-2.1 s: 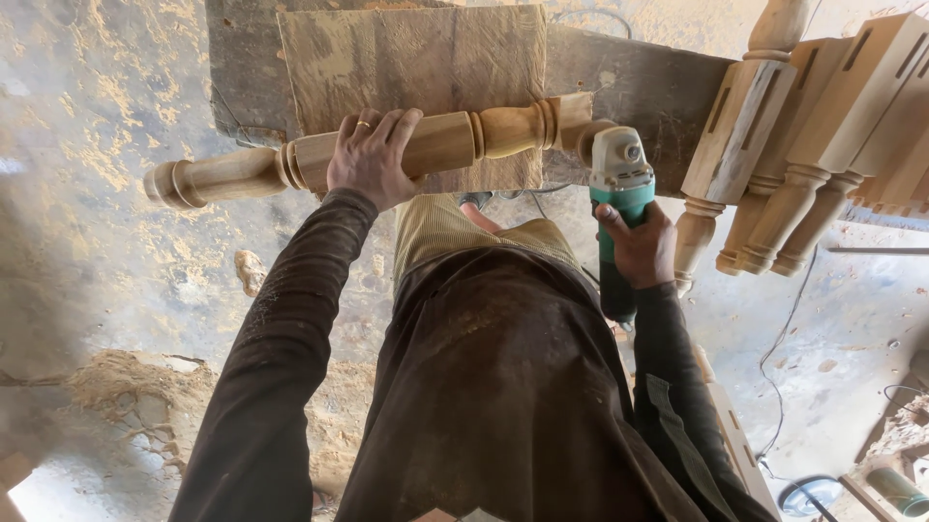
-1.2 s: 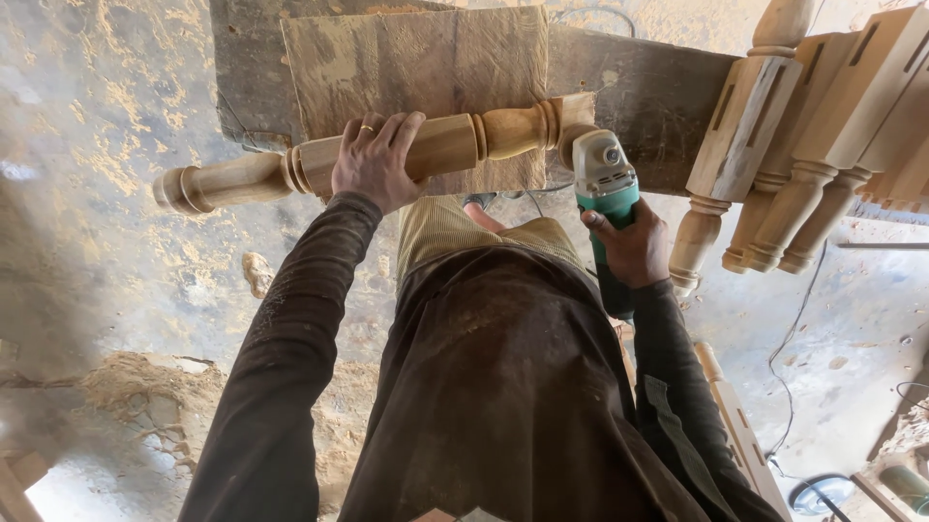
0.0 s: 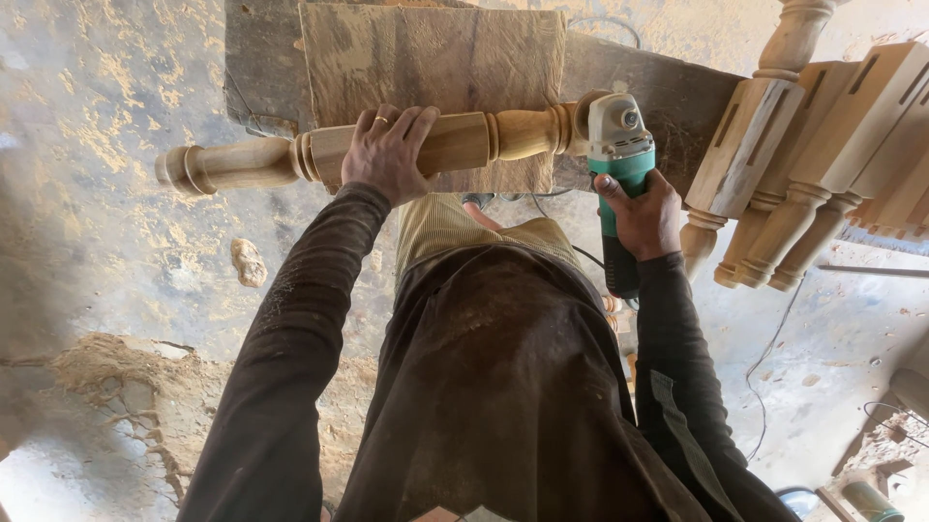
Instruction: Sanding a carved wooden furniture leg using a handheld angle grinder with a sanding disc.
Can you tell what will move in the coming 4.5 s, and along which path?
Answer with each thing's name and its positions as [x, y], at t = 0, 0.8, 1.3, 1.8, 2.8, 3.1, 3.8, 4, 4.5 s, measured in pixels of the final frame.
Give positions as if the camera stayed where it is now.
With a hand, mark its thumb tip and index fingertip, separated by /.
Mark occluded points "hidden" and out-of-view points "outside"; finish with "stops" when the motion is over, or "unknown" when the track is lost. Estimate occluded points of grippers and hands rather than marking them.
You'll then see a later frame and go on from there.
green angle grinder: [623, 177] [607, 219] [498, 223] [405, 240] [455, 235] [510, 230] [449, 236] [395, 233] [443, 232]
left hand: [427, 177]/[431, 109] [439, 173]/[437, 99] [507, 246]/[505, 223] [407, 259]/[425, 241] [459, 253]/[463, 229] [516, 246]/[507, 225] [453, 252]/[458, 232] [403, 251]/[418, 231] [450, 251]/[462, 231]
right hand: [598, 178]/[613, 180] [584, 217]/[597, 218] [472, 233]/[499, 224] [385, 252]/[412, 239] [435, 245]/[460, 235] [490, 241]/[512, 235] [433, 249]/[453, 232] [381, 246]/[397, 221] [427, 248]/[446, 222]

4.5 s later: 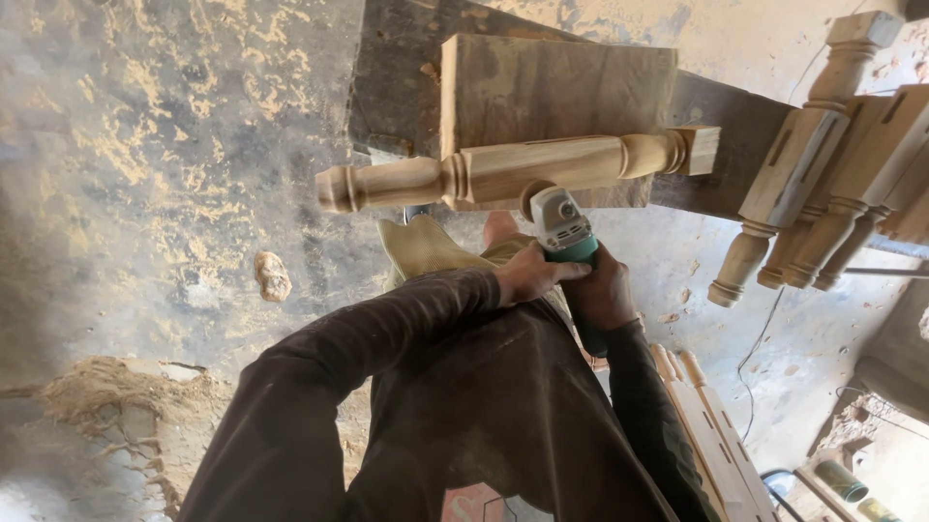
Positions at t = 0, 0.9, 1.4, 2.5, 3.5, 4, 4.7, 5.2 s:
green angle grinder: [572, 252] [549, 245] [570, 237] [519, 233] [628, 218] [522, 221] [650, 217] [631, 222]
left hand: [588, 270]/[578, 251] [563, 263]/[553, 242] [583, 256]/[577, 236] [537, 251]/[532, 230] [643, 233]/[638, 230] [540, 237]/[533, 218] [665, 230]/[656, 226] [646, 237]/[632, 225]
right hand: [562, 268]/[575, 243] [538, 260]/[554, 233] [555, 258]/[570, 234] [510, 256]/[519, 226] [611, 237]/[631, 228] [518, 237]/[525, 214] [630, 237]/[650, 226] [614, 240]/[629, 227]

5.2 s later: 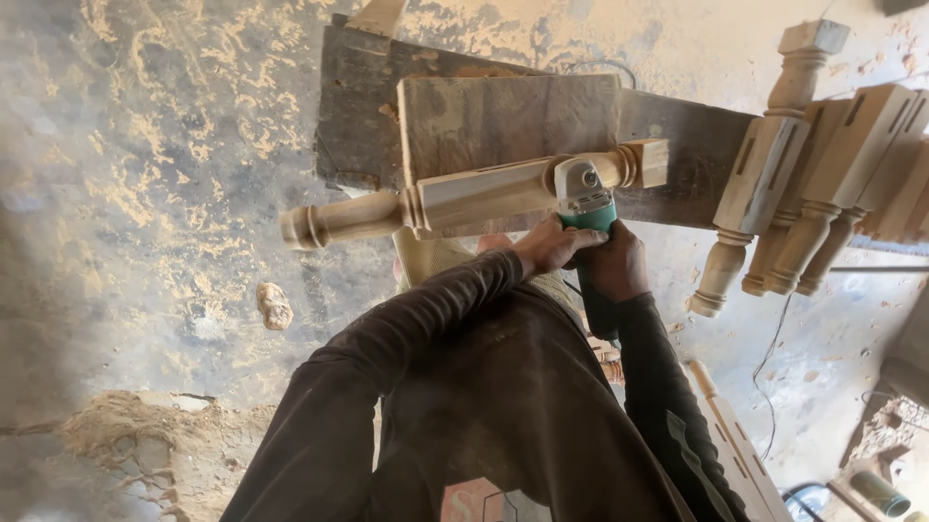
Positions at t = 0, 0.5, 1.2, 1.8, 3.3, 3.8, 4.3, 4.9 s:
green angle grinder: [591, 222] [479, 247] [504, 272] [636, 284] [695, 192] [724, 214] [705, 252] [681, 267]
carved wooden furniture leg: [483, 194] [483, 194] [483, 194] [460, 188] [472, 178] [463, 160] [466, 184] [459, 183]
left hand: [604, 236]/[596, 225] [492, 265]/[482, 232] [462, 312]/[459, 279] [468, 228]/[448, 170] [509, 209]/[507, 153] [498, 192]/[507, 133] [533, 217]/[532, 165] [513, 215]/[507, 156]
right hand: [574, 240]/[591, 228] [474, 267]/[483, 239] [480, 279]/[501, 266] [627, 276]/[624, 278] [681, 197]/[685, 197] [716, 208]/[707, 214] [697, 253]/[689, 256] [672, 264]/[666, 268]

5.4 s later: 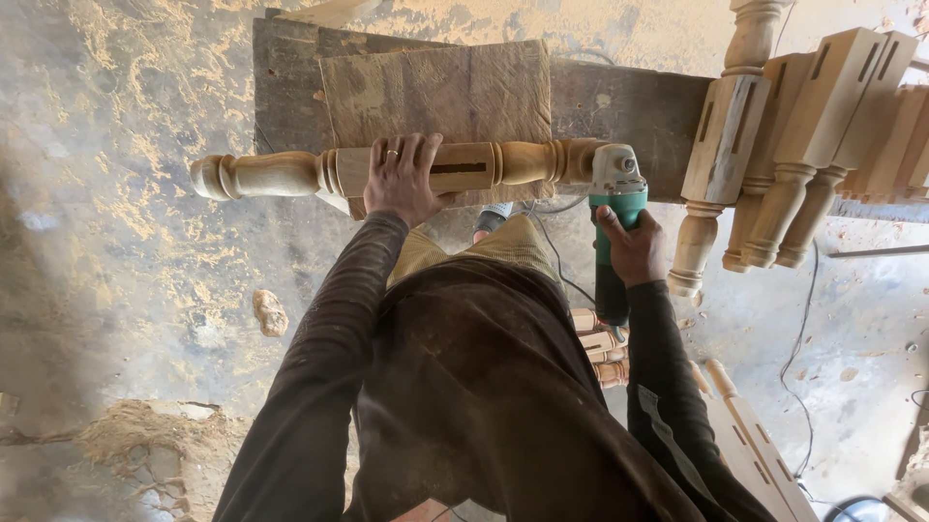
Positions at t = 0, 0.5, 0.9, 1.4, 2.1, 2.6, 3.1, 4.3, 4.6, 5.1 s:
green angle grinder: [617, 212] [615, 197] [616, 196] [612, 238] [611, 223] [606, 196] [608, 201] [471, 251] [436, 246] [366, 235]
carved wooden furniture leg: [404, 168] [402, 167] [402, 168] [403, 167] [402, 163] [399, 165] [398, 164] [383, 160] stops
left hand: [459, 197]/[434, 134] [464, 200]/[433, 135] [462, 200]/[433, 135] [467, 200]/[435, 132] [461, 196]/[435, 124] [459, 196]/[432, 127] [455, 196]/[429, 123] [474, 259]/[482, 256] [438, 257]/[448, 254] [375, 249]/[391, 238]
right hand: [601, 210]/[607, 217] [600, 196]/[605, 204] [600, 194]/[606, 202] [595, 235]/[602, 241] [599, 217]/[601, 226] [590, 193]/[594, 201] [593, 196]/[595, 203] [455, 260]/[470, 255] [419, 256]/[439, 248] [339, 252]/[364, 232]

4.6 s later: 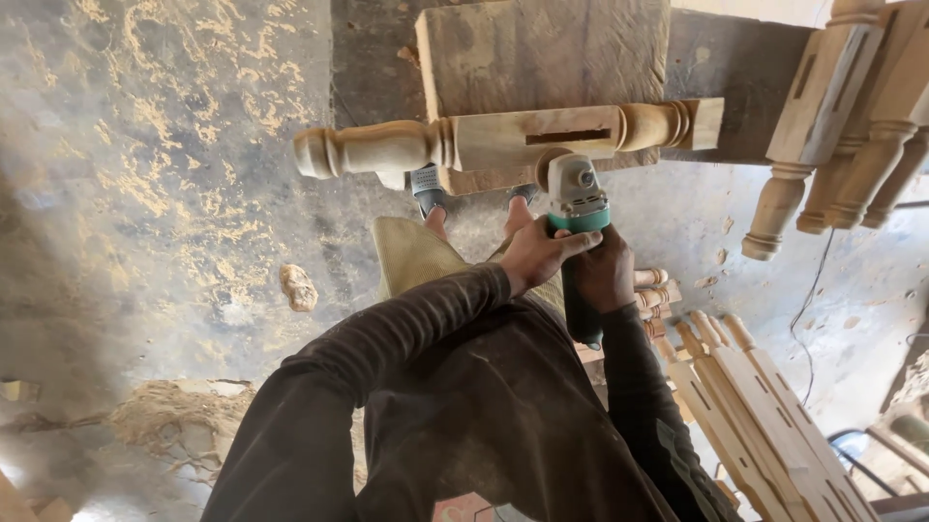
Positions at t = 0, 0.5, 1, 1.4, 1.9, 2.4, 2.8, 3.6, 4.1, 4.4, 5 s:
green angle grinder: [581, 225] [512, 218] [581, 218] [640, 213] [588, 199] [523, 192] [594, 196] [601, 173] [525, 169] [518, 166] [628, 171]
left hand: [596, 237]/[585, 232] [527, 231]/[526, 219] [598, 232]/[591, 228] [657, 226]/[642, 224] [606, 214]/[593, 209] [542, 206]/[539, 194] [610, 213]/[599, 206] [617, 187]/[598, 175] [541, 184]/[535, 171] [536, 178]/[530, 167] [645, 187]/[634, 186]
right hand: [563, 236]/[579, 226] [491, 237]/[511, 215] [558, 229]/[580, 216] [627, 223]/[637, 217] [569, 215]/[590, 202] [511, 211]/[521, 181] [576, 209]/[595, 193] [587, 193]/[600, 176] [512, 189]/[516, 164] [512, 178]/[515, 156] [610, 186]/[625, 170]

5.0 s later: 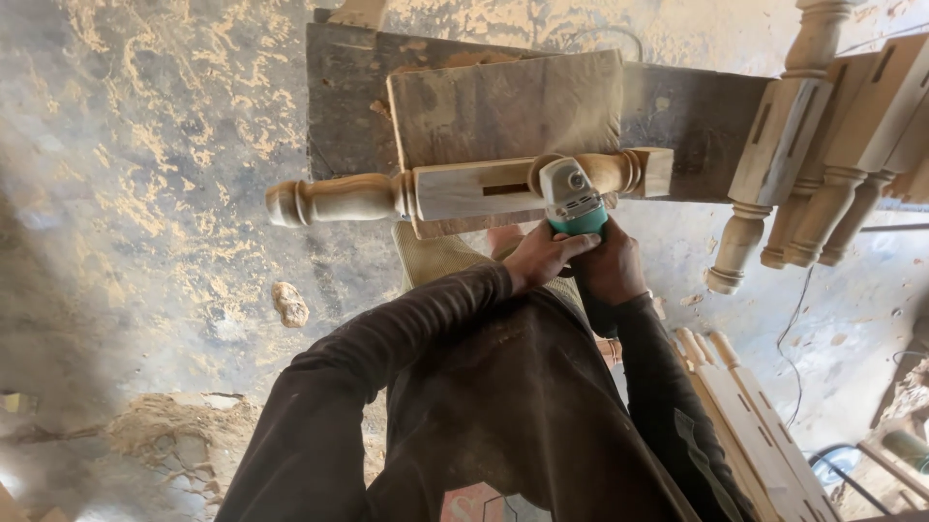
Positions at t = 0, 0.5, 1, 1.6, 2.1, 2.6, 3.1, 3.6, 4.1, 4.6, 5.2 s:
green angle grinder: [579, 223] [596, 220] [530, 215] [483, 222] [588, 237] [594, 237] [538, 230] [474, 232] [489, 249] [565, 262] [525, 264]
left hand: [594, 239]/[588, 233] [612, 235]/[589, 229] [546, 230]/[527, 220] [501, 236]/[503, 224] [605, 253]/[592, 245] [608, 254]/[594, 247] [551, 248]/[533, 233] [490, 248]/[490, 238] [505, 266]/[508, 254] [580, 281]/[575, 271] [539, 285]/[531, 268]
right hand: [561, 239]/[576, 223] [579, 233]/[596, 231] [513, 236]/[526, 220] [469, 241]/[480, 212] [570, 252]/[590, 237] [574, 251]/[593, 240] [519, 252]/[538, 231] [458, 255]/[469, 233] [475, 267]/[486, 246] [545, 276]/[567, 264] [503, 283]/[523, 266]

